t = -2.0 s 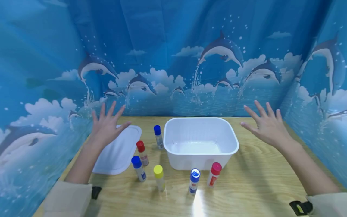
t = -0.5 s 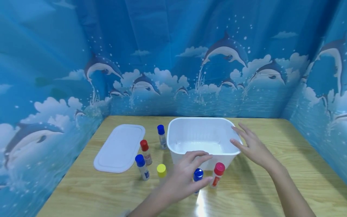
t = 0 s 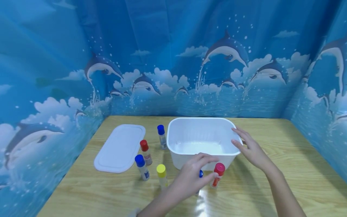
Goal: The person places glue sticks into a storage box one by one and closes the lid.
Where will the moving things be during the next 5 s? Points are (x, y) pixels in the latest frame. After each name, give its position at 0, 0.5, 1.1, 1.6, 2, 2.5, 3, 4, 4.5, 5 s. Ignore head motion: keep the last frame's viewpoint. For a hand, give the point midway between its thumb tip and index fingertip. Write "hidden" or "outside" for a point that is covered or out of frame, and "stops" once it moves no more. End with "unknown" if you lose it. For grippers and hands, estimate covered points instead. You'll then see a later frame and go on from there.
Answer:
large red-capped glue stick: (217, 174) (217, 174) (217, 174) (217, 175) (217, 175) (217, 174) (216, 164) (215, 146) (225, 127) (228, 128)
left hand: (219, 167) (220, 167) (221, 166) (222, 169) (222, 169) (222, 167) (219, 155) (218, 134) (228, 110) (231, 113)

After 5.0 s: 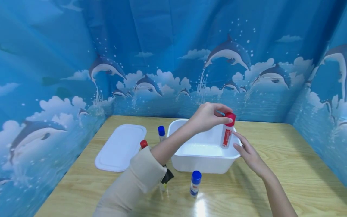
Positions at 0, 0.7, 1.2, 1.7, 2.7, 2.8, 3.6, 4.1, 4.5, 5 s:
large red-capped glue stick: (228, 131) (223, 141) (223, 145) (223, 147) (224, 150) stops
left hand: (231, 116) (227, 129) (227, 136) (226, 140) (227, 148) (227, 149) (226, 151) (225, 145) (218, 143) (203, 167)

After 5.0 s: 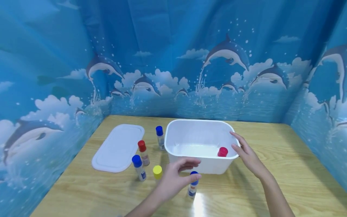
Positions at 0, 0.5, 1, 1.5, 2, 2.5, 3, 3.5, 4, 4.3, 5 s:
blue-capped glue stick: (193, 184) (193, 184) (193, 184) (193, 184) (196, 179) (198, 168) (203, 157) (206, 150) (208, 143) (210, 139) (213, 134)
left hand: (201, 167) (199, 176) (197, 176) (197, 177) (200, 169) (203, 156) (209, 143) (212, 137) (214, 129) (215, 124) (218, 119)

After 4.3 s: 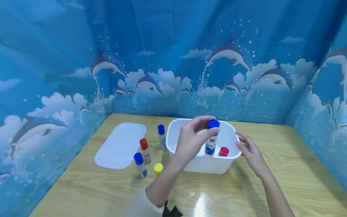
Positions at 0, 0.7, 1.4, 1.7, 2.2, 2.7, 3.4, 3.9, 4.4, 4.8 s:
blue-capped glue stick: (211, 139) (215, 133) (214, 142) (214, 146) (215, 149) stops
left hand: (217, 123) (220, 118) (219, 131) (219, 138) (220, 144) (218, 149) (218, 149) (219, 148) (219, 147) (218, 141)

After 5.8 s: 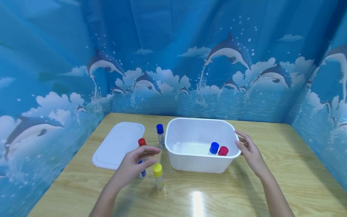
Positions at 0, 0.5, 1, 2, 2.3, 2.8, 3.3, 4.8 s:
yellow-capped glue stick: (159, 177) (159, 177) (159, 177) (160, 178) (163, 177) (169, 167) (172, 154) (195, 126)
left hand: (158, 154) (160, 164) (158, 167) (160, 169) (164, 166) (171, 156) (174, 142) (197, 112)

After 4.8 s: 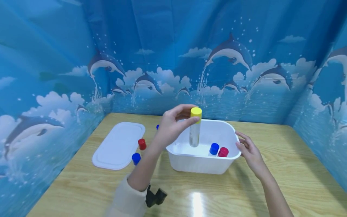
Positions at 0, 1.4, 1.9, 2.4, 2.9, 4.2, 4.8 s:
yellow-capped glue stick: (195, 127) (202, 144) (202, 146) (203, 148) stops
left hand: (198, 113) (207, 137) (206, 141) (207, 144) (206, 147) (206, 148) (205, 135)

